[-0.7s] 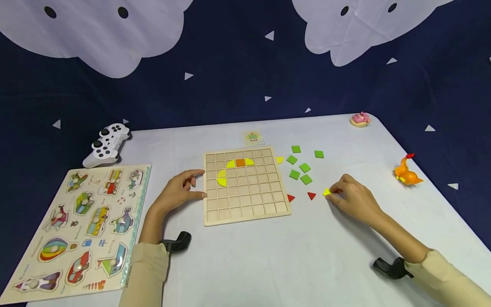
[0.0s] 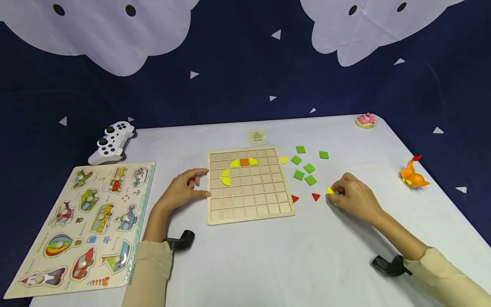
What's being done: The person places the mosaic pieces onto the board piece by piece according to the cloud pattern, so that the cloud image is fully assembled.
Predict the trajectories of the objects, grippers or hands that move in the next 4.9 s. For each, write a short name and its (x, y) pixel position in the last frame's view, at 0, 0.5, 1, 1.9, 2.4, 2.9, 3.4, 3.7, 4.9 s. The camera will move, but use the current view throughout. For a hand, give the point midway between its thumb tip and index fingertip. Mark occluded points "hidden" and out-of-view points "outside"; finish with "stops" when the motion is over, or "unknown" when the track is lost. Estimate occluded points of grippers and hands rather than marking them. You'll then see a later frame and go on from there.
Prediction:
yellow quarter-circle tile: (330, 191) (326, 184) (290, 174) (263, 168) stops
right hand: (332, 194) (327, 187) (291, 177) (265, 171) (266, 170) (290, 156) (285, 162) (286, 164) (287, 169)

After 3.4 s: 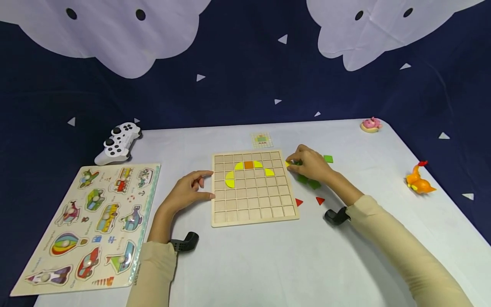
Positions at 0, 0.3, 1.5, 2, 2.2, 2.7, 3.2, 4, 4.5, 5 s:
yellow quarter-circle tile: (288, 164) (290, 166) (291, 169) (289, 172) (281, 177) (269, 180) stops
right hand: (289, 165) (290, 167) (291, 172) (288, 176) (279, 181) (269, 183) (269, 182) (292, 170) (304, 165) (304, 166)

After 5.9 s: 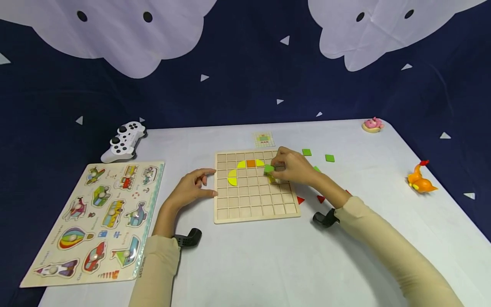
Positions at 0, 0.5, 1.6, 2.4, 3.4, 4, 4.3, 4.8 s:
green square tile: (269, 169) (249, 173) (242, 172) stops
green square tile: (307, 152) (307, 152) (307, 152) (306, 153) (298, 159) (273, 169) (263, 170) (256, 172)
right hand: (273, 171) (251, 175) (253, 167) (310, 153) (303, 161) (277, 171) (267, 173) (259, 174)

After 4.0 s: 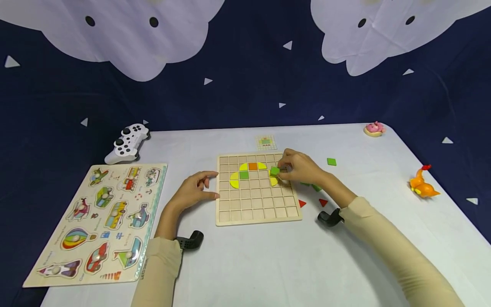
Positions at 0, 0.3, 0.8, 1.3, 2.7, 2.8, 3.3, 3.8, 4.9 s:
green square tile: (275, 171) (265, 172) (258, 174) stops
green square tile: (331, 161) (331, 161) (331, 161) (331, 161) (331, 162) (330, 163) (326, 163) (300, 165) (264, 174)
right hand: (279, 173) (269, 176) (261, 176) (257, 177) (334, 163) (334, 164) (330, 165) (305, 167) (267, 175)

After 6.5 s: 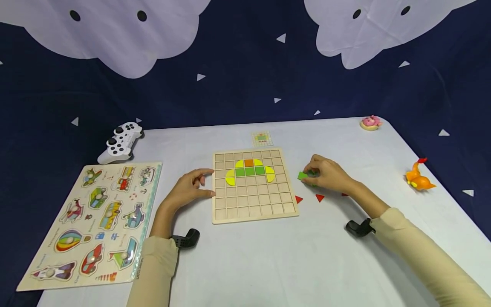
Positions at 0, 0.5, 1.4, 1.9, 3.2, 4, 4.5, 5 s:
green square tile: (302, 177) (298, 176) (265, 180) (251, 182) (240, 180) stops
right hand: (304, 178) (300, 179) (266, 183) (253, 185) (242, 180) (311, 163) (317, 171) (314, 172)

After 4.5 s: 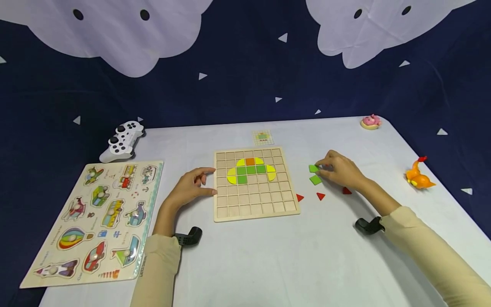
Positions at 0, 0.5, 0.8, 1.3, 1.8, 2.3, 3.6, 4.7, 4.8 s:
green square tile: (314, 169) (311, 169) (300, 168) (271, 171) (259, 177) (253, 177) stops
right hand: (318, 169) (315, 171) (303, 171) (276, 175) (262, 181) (256, 179) (285, 177) (318, 182) (317, 182)

